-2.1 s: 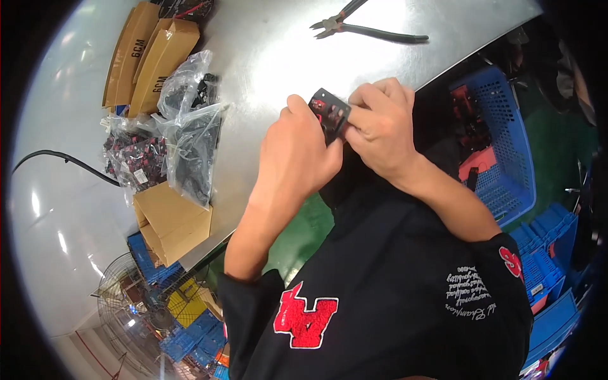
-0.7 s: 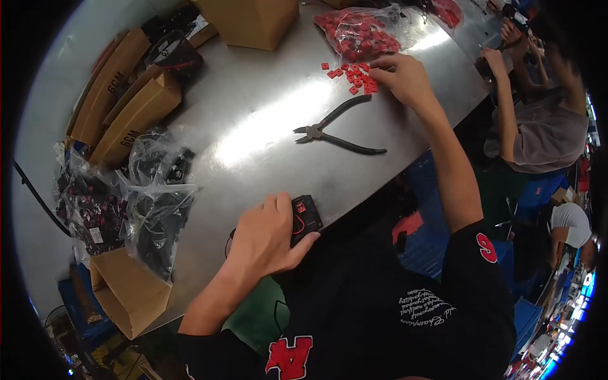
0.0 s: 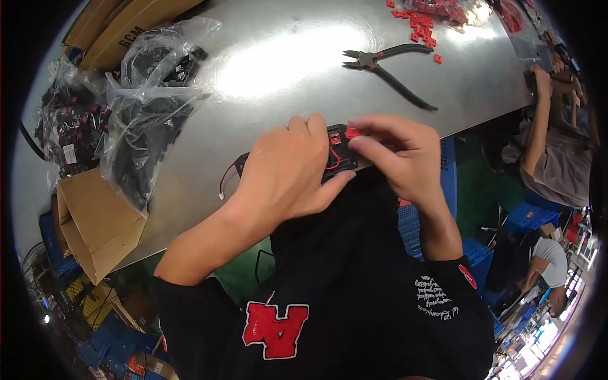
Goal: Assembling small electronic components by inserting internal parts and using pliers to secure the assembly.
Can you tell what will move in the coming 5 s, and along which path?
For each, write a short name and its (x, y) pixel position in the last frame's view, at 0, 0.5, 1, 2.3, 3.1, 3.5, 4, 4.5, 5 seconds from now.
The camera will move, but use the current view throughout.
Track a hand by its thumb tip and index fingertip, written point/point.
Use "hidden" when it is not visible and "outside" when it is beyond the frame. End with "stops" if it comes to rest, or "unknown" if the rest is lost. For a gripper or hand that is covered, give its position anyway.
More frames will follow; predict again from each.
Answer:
black-handled cutting pliers: (383, 65) (383, 65) (383, 65) (383, 65) (383, 65) (365, 56) (382, 56) (398, 116) (378, 132)
black plastic panel with red wires: (304, 157) (301, 159) (299, 159) (298, 159) (297, 152) stops
small red plastic clip: (352, 132) (335, 141) hidden hidden (327, 130) stops
left hand: (344, 174)/(307, 140) (344, 173)/(307, 141) (343, 173)/(307, 142) (340, 171)/(307, 139) (339, 159)/(299, 143) (340, 157)/(299, 141) (344, 153)/(300, 136) (340, 158)/(298, 138) (339, 158)/(299, 143)
right hand: (359, 144)/(354, 124) (350, 145)/(338, 129) (351, 144)/(337, 133) (353, 145)/(341, 133) (385, 62)/(439, 74) (343, 29)/(396, 19) (353, 33)/(385, 36) (498, 87)/(440, 27) (513, 104)/(468, 27)

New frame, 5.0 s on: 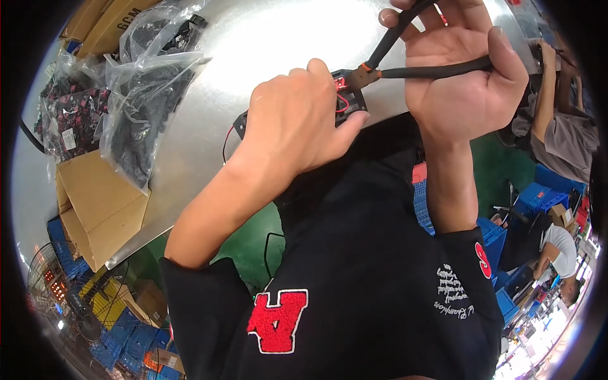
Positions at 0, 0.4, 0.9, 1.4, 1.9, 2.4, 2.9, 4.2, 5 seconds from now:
black-handled cutting pliers: (399, 57) (392, 62) (386, 61) (388, 52) (387, 34) (384, 6) (380, 30) (370, 44) (373, 46)
left hand: (353, 116)/(309, 101) (353, 114)/(310, 97) (357, 114)/(307, 96) (350, 119)/(311, 95) (360, 107)/(355, 80) (360, 111)/(307, 91) (362, 110)/(312, 92) (357, 108)/(308, 92) (362, 105)/(307, 89)
right hand: (525, 45)/outside (505, 19)/outside (508, 16)/outside (383, 55)/(377, 37) (333, 102)/(315, 173) unknown

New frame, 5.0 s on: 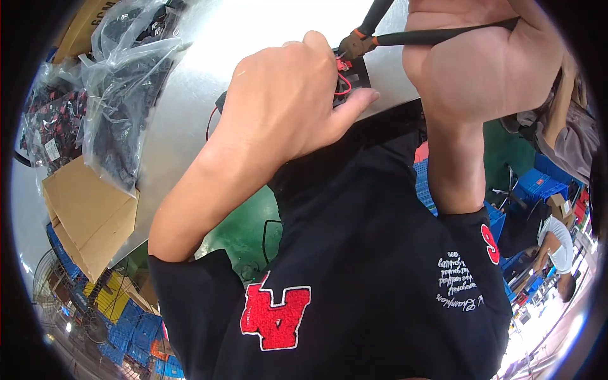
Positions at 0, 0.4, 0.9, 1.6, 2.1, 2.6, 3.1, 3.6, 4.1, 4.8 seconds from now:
black-handled cutting pliers: (391, 27) (389, 29) (378, 30) (360, 3) (391, 15) (408, 37) (419, 49) (401, 41) (401, 41) (401, 27)
black plastic panel with red wires: (302, 87) (303, 87) (300, 87) (289, 85) (294, 84) (293, 87) (293, 81) stops
small red plastic clip: (344, 66) (344, 65) hidden hidden (334, 61) (335, 66) (329, 55) stops
left hand: (364, 90)/(300, 72) (359, 93)/(306, 74) (357, 89)/(338, 61) (351, 95)/(315, 71) (351, 92)/(299, 74) (351, 94)/(302, 75) (352, 86)/(294, 70) (352, 86)/(294, 70) (351, 86)/(294, 70) (351, 81)/(300, 72)

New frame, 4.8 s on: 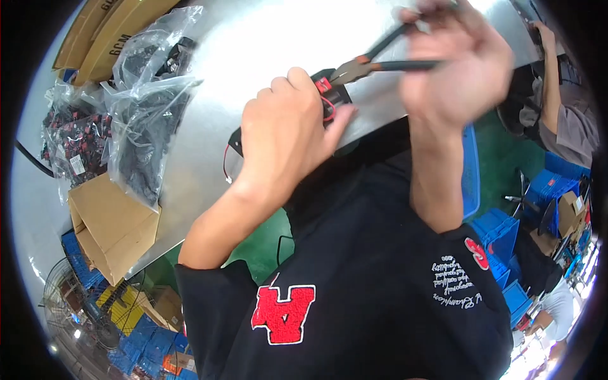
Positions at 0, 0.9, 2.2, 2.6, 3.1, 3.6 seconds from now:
black-handled cutting pliers: (385, 55) (370, 28) stops
black plastic panel with red wires: (295, 111) (459, 150) hidden hidden hidden hidden
black plastic panel with red wires: hidden hidden hidden (362, 101) (266, 124) (280, 122)
left hand: (348, 108)/(302, 103) (453, 171)/(455, 112) (341, 104)/(334, 93) (370, 120)/(363, 59) (286, 133)/(278, 93) (280, 111)/(302, 74)
right hand: (496, 28)/outside (483, 146)/(475, 134) unknown

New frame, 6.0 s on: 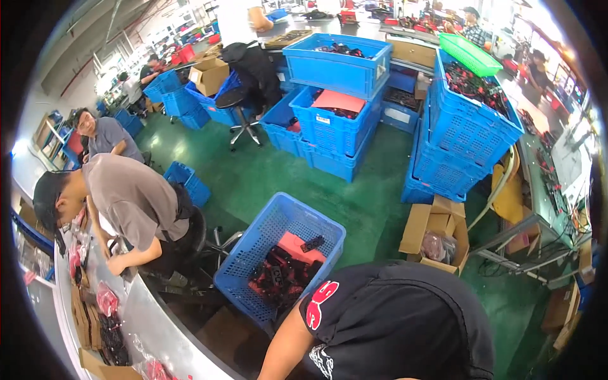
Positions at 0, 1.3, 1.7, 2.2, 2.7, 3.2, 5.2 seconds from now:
right hand: outside outside outside outside outside outside (195, 377)/(190, 374)

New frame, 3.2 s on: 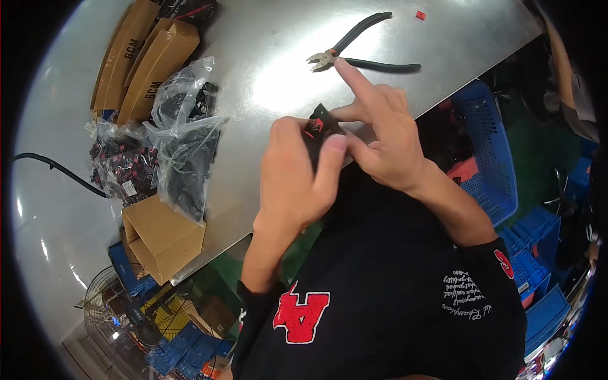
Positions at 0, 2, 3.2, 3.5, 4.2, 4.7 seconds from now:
small red plastic clip: hidden (398, 4) (335, 121) stops
right hand: (346, 126)/(334, 67) (400, 3)/outside (351, 120)/(340, 108) (348, 119)/(335, 107) (353, 129)/(334, 118) (367, 124)/(337, 118)

